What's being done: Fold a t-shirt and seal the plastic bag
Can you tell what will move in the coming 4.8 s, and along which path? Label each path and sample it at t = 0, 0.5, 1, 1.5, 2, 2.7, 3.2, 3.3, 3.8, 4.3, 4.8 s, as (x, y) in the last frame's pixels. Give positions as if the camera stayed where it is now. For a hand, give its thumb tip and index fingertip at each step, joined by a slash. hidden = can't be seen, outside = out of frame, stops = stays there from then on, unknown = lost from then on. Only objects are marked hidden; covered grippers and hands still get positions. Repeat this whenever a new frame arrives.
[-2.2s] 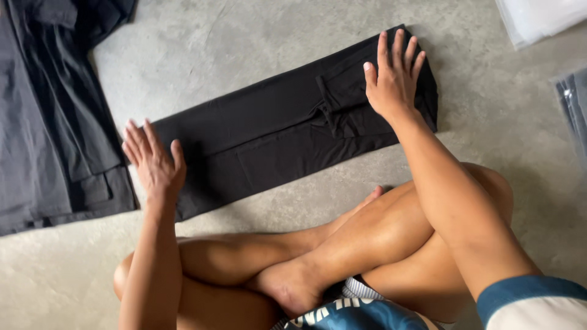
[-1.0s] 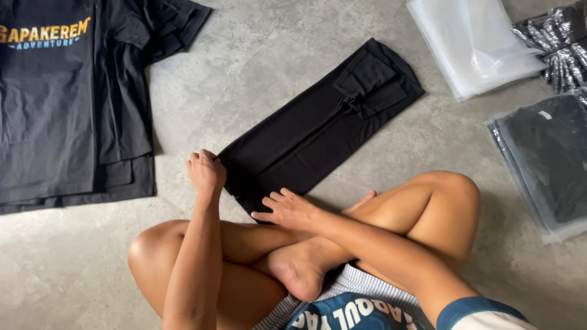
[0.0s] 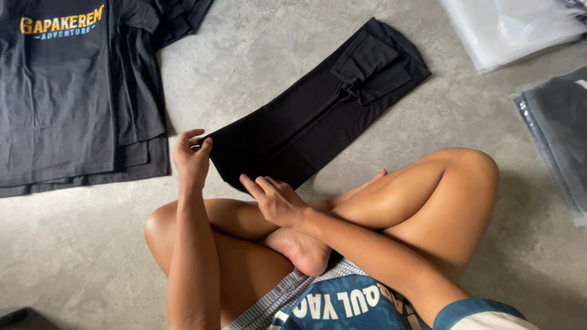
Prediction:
black t-shirt: (316, 112) (334, 104) (370, 80) (363, 78) (330, 127) (328, 133) (326, 132) (326, 131) stops
left hand: (209, 139)/(202, 131) (229, 93)/(225, 85) (355, 16)/(356, 16) (357, 82)/(359, 61) (338, 156)/(314, 135) (293, 108)/(290, 99) (303, 100)/(297, 87) (303, 97)/(299, 91) (294, 84)/(296, 80) (290, 84)/(287, 70) (303, 103)/(291, 83)
right hand: (259, 194)/(242, 184) (281, 172)/(258, 159) (409, 63)/(403, 49) (407, 68)/(411, 56) (354, 87)/(361, 78) (341, 82)/(333, 79) (327, 90)/(319, 78) (328, 85)/(318, 79) (324, 71)/(323, 67) (335, 69)/(334, 55) (342, 70)/(344, 62)

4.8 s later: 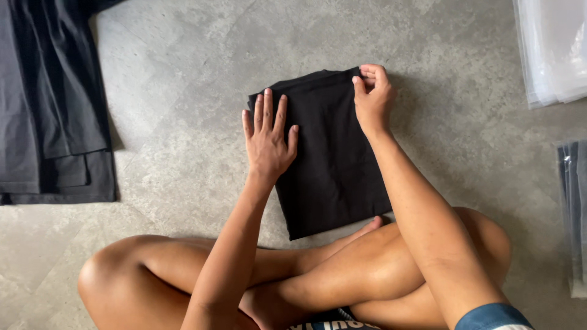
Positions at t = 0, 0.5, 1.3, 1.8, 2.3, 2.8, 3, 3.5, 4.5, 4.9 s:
black t-shirt: (323, 154) (296, 116) (274, 174) (276, 168) (276, 168) (276, 168) (276, 168) (276, 168) (274, 161) (280, 153)
left hand: (297, 127)/(284, 97) (265, 116)/(232, 102) (272, 189)/(258, 175) (264, 185)/(231, 159) (246, 180)/(222, 156) (233, 177)/(189, 169) (235, 179)/(191, 169) (237, 177)/(191, 169) (310, 75)/(304, 71) (297, 70)/(299, 58)
right hand: (356, 79)/(362, 69) (332, 95)/(341, 70) (283, 179)/(283, 159) (319, 160)/(323, 131) (239, 190)/(227, 162) (299, 131)/(302, 102) (226, 184)/(215, 159) (289, 117)/(287, 85) (355, 149)/(361, 148) (365, 142)/(366, 142)

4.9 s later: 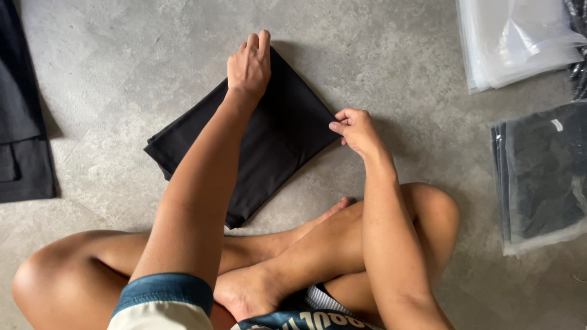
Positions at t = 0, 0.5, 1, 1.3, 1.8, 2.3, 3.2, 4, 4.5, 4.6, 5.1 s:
black t-shirt: (248, 138) (244, 143) (244, 143) (244, 143) (244, 143) (254, 136) (231, 156) (249, 126) stops
left hand: (262, 51)/(263, 39) (285, 98)/(282, 67) (192, 121)/(170, 85) (243, 169)/(205, 143) (257, 222)/(213, 167) (172, 151)/(156, 141) (136, 221)/(149, 185) (155, 80)/(129, 56) (247, 169)/(225, 137) (245, 172)/(210, 140) (233, 159)/(208, 128)
right hand: (331, 125)/(332, 125) (287, 125)/(295, 97) (287, 126)/(296, 99) (263, 129)/(267, 102) (273, 130)/(278, 97) (244, 234)/(216, 229) (260, 238)/(232, 236) (329, 87)/(352, 55) (252, 161)/(253, 130) (264, 156)/(273, 126) (249, 160)/(247, 130)

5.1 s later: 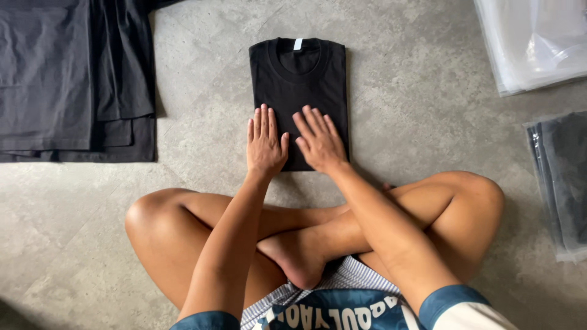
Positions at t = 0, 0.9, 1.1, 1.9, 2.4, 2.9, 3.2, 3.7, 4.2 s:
left hand: (288, 136)/(271, 111) (277, 130)/(265, 108) (283, 133)/(262, 108) (282, 88)/(266, 64) (287, 82)/(264, 55) (318, 147)/(312, 119) (317, 158)/(309, 128) (321, 151)/(313, 121) (324, 150)/(315, 120)
right hand: (300, 138)/(301, 113) (313, 132)/(316, 109) (307, 136)/(313, 112) (312, 92)/(321, 68) (315, 81)/(326, 57) (309, 131)/(316, 108) (332, 121)/(340, 101) (534, 79)/(539, 77) (570, 40)/(569, 49)

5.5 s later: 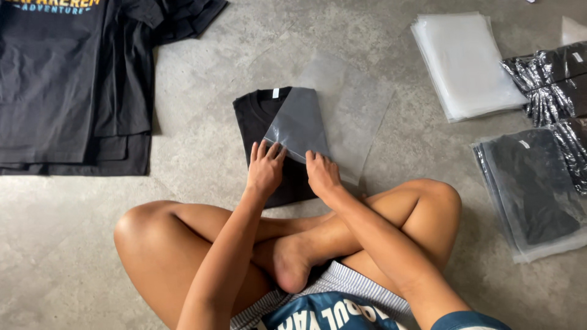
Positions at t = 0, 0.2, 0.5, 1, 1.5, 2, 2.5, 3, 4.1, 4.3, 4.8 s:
black t-shirt: (286, 147) (286, 147) (286, 147) (286, 147) (286, 147) (286, 147) (285, 145) (291, 147) (317, 153) (319, 151) (326, 147)
clear plastic zip bag: (332, 115) (323, 114) (310, 110) (310, 114) (294, 116) (241, 105) (220, 95) (226, 97) stops
left hand: (280, 165)/(286, 149) (284, 161)/(285, 158) (284, 160)/(280, 163) (284, 155)/(282, 145) (248, 137)/(247, 127) (210, 136)/(204, 124) (212, 151)/(191, 139) (261, 160)/(237, 166) (316, 168)/(318, 153) (317, 162)/(319, 149) (248, 151)/(249, 134)
right hand: (315, 168)/(310, 155) (315, 165)/(314, 163) (315, 162)/(314, 160) (300, 144)/(300, 143) (288, 164)/(285, 159) (279, 163)/(273, 150) (315, 147)/(329, 143) (321, 152)/(333, 143) (311, 138)/(315, 136) (309, 134)/(312, 139) (329, 136)/(328, 138)

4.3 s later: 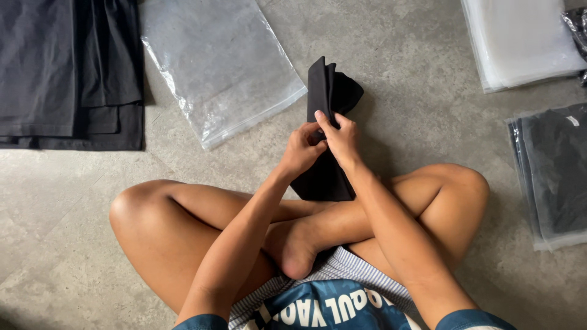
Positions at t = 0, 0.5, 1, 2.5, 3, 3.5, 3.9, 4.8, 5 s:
black t-shirt: (328, 131) (338, 124) (322, 127) (307, 128) (311, 121) (339, 116) (336, 117) (335, 119) (333, 114)
clear plastic zip bag: (221, 64) (221, 64) (222, 57) (320, 84) (333, 84) (351, 105) (349, 109) (346, 109) (342, 105)
left hand: (326, 143)/(329, 128) (249, 128)/(249, 108) (244, 105)/(243, 100) (346, 151)/(338, 154) (301, 119)/(278, 114) (314, 142)/(304, 137) (302, 139)/(287, 131) (316, 154)/(302, 124) (314, 150)/(301, 122)
right hand: (319, 111)/(322, 116) (342, 111)/(340, 113) (324, 119)/(324, 130) (308, 131)/(313, 127) (313, 115)/(319, 104) (340, 97)/(344, 90) (352, 123)/(359, 101) (334, 131)/(358, 120) (322, 125)/(342, 107)

